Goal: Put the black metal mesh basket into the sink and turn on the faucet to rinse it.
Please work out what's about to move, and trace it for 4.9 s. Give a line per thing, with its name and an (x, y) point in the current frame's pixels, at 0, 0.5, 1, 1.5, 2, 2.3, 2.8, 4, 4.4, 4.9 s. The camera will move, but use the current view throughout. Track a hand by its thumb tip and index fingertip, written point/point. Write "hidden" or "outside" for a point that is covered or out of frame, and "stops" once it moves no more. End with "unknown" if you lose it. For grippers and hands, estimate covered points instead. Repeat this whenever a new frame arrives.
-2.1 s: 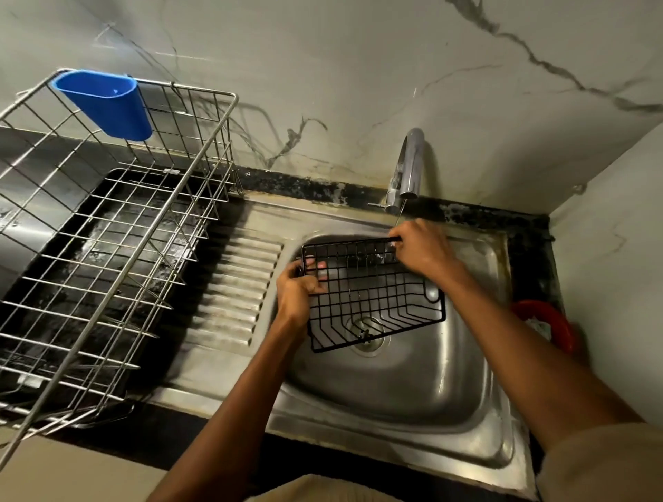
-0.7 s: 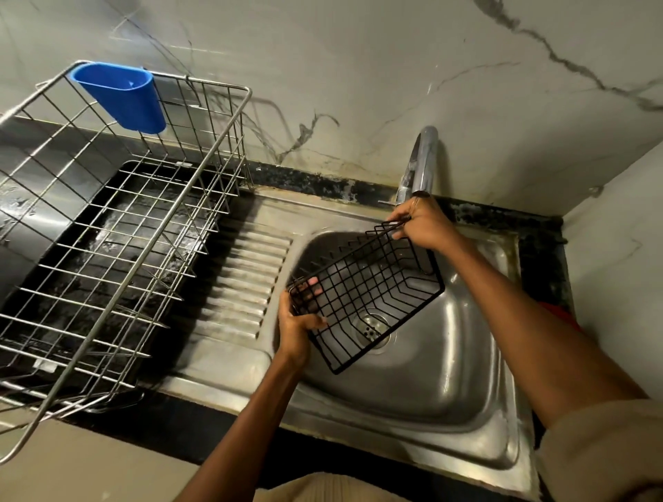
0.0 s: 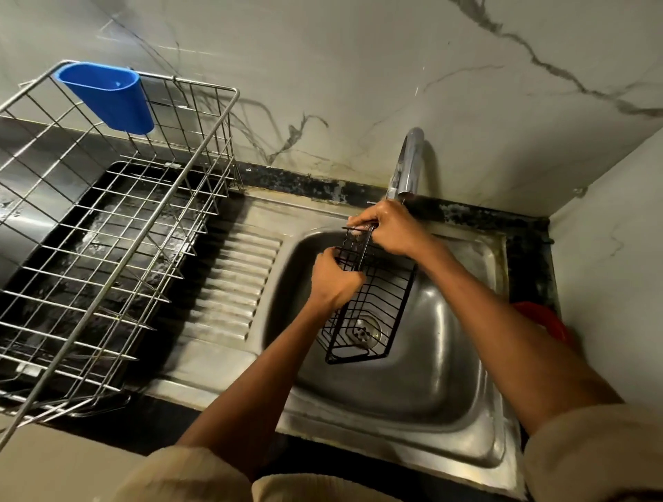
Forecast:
black wire mesh basket: (368, 295) (370, 297) (357, 283) (371, 270) (374, 274) (356, 278) (363, 280) (367, 299) (360, 296) (365, 288)
left hand: (366, 276)/(349, 257) (341, 280)/(343, 264) (326, 282)/(319, 264) (309, 275)/(301, 259) (327, 279)/(329, 272) (300, 294)/(301, 271) (322, 325)/(324, 329) (318, 282)/(335, 279) (302, 289)/(298, 296) (308, 298)/(307, 315)
right hand: (373, 234)/(350, 221) (385, 231)/(379, 224) (365, 234)/(365, 223) (379, 237)/(371, 234) (363, 239)/(345, 219) (407, 231)/(402, 232) (388, 210)/(389, 212) (388, 256)/(383, 243) (386, 230)/(404, 214) (397, 215)/(414, 213)

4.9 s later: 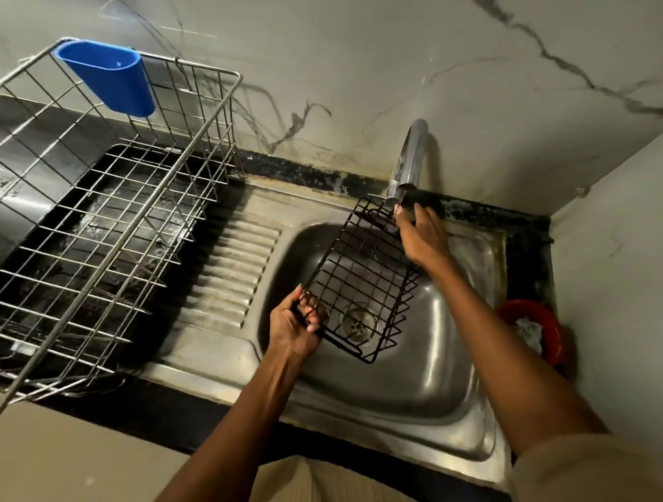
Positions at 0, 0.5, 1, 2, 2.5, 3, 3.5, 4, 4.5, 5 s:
black wire mesh basket: (363, 279) (382, 283) (387, 289) (367, 275) (375, 278) (364, 265) (361, 267) (373, 276) (354, 266) (364, 270)
left hand: (305, 288)/(303, 304) (341, 323)/(358, 329) (339, 229)/(369, 238) (346, 238)/(373, 237) (371, 255)/(390, 256) (324, 262)/(332, 260) (298, 267)/(303, 268) (312, 257)/(319, 279) (296, 264)/(306, 298) (338, 250)/(366, 263)
right hand: (397, 208)/(414, 206) (400, 198)/(403, 217) (358, 206)/(359, 213) (361, 259)/(364, 226) (384, 226)/(395, 208) (391, 213)/(378, 231) (383, 213)/(373, 219) (346, 234)/(347, 215) (391, 212)/(400, 217) (372, 221)/(380, 209)

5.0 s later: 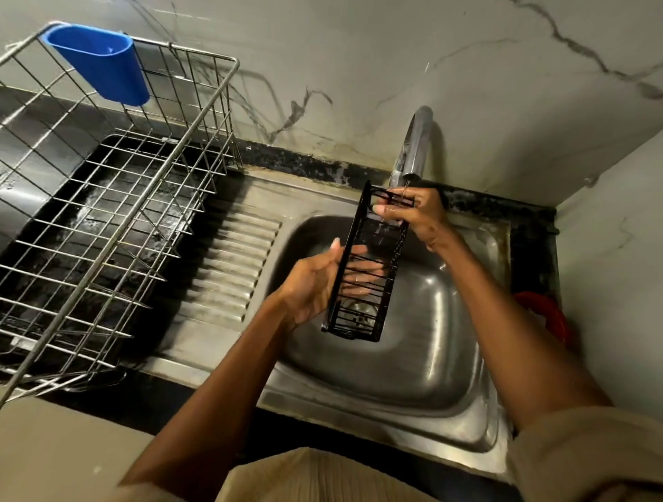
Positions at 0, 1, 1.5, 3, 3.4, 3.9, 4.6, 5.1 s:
left hand: (339, 243)/(368, 256) (341, 218)/(372, 216) (314, 225)/(334, 225) (373, 216)/(389, 227) (361, 218)/(388, 225) (352, 225)/(378, 234) (334, 203)/(373, 231) (333, 227)/(358, 234)
right hand: (375, 213)/(383, 201) (374, 240)/(398, 212) (362, 211)/(369, 178) (386, 226)/(381, 215) (365, 254)/(376, 204) (359, 218)/(361, 201) (353, 257)/(361, 221) (413, 250)/(399, 246)

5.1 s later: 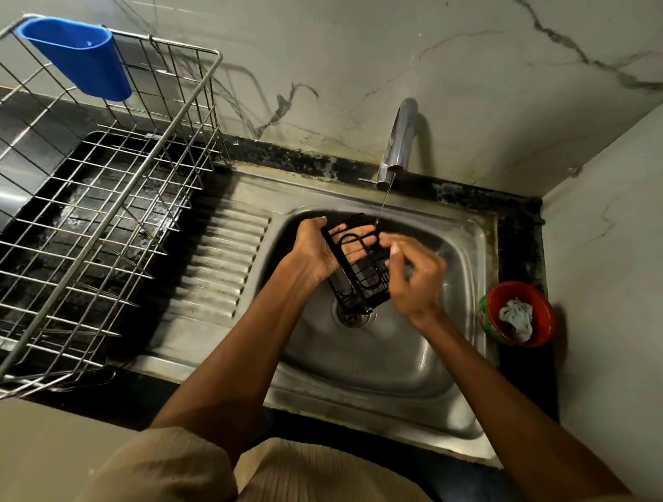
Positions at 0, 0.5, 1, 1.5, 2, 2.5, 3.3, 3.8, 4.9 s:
black wire mesh basket: (357, 265) (353, 282) (339, 272) (342, 267) (347, 257) (345, 248) (368, 277) (370, 274) (359, 243)
left hand: (320, 221)/(346, 228) (336, 232)/(356, 254) (305, 223)/(324, 243) (290, 269)/(310, 277) (340, 231)/(354, 250) (324, 230)/(344, 233) (318, 263)/(333, 265) (321, 254)/(330, 260) (340, 230)/(357, 223)
right hand: (400, 242)/(386, 238) (368, 216)/(352, 226) (350, 216)/(346, 203) (359, 195)/(366, 197) (342, 194)/(349, 189) (354, 214)/(366, 202) (370, 205)/(384, 181) (372, 192)/(371, 184) (343, 226)/(353, 193)

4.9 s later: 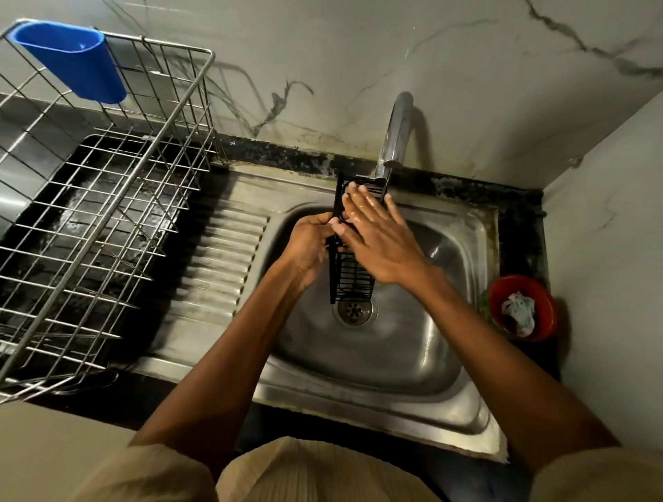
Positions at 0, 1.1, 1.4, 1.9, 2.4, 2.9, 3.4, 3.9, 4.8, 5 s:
black wire mesh basket: (356, 240) (357, 234) (352, 239) (336, 248) (339, 248) (351, 252) (356, 245) (350, 250) (350, 270) (357, 260)
left hand: (337, 227)/(354, 220) (337, 238)/(351, 222) (324, 247)/(331, 232) (284, 267)/(289, 256) (285, 290)/(282, 276) (295, 287)/(294, 274) (293, 274)/(288, 265) (278, 262)/(277, 267) (340, 224)/(366, 235) (347, 219)/(370, 217)
right hand: (339, 223)/(349, 190) (379, 187)/(369, 191) (359, 199)/(355, 202) (371, 215)/(392, 207) (380, 198)/(407, 178) (374, 199)/(389, 182) (340, 195)/(362, 192) (420, 182)/(407, 204) (351, 209)/(355, 185) (355, 198)/(356, 171)

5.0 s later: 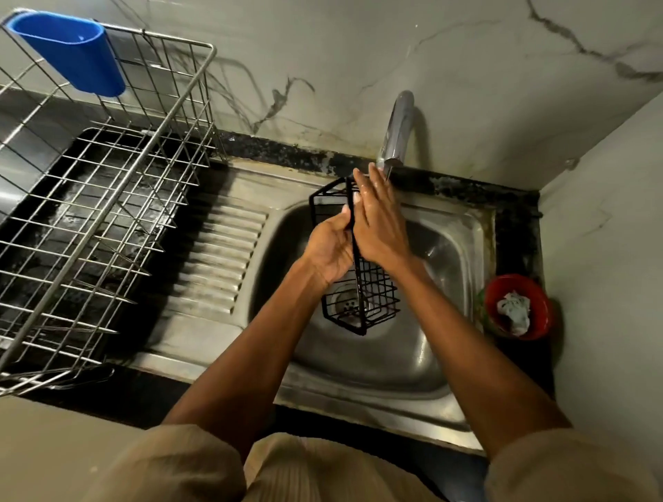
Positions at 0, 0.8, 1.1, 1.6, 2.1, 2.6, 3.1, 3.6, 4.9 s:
black wire mesh basket: (357, 257) (383, 250) (390, 269) (360, 253) (355, 247) (337, 232) (346, 230) (367, 235) (367, 254)
left hand: (349, 216)/(372, 215) (356, 191)/(385, 192) (349, 192)/(402, 203) (341, 176)/(377, 183) (310, 180)/(338, 178) (355, 211)/(370, 208) (358, 209)/(374, 202) (392, 226)/(405, 215) (345, 199)/(385, 209)
right hand: (357, 195)/(358, 168) (361, 212)/(369, 182) (368, 196)/(384, 172) (380, 215)/(391, 187) (390, 244)/(390, 209) (364, 231)/(367, 199) (406, 205)/(391, 191) (390, 198)/(375, 188) (370, 209)/(377, 191)

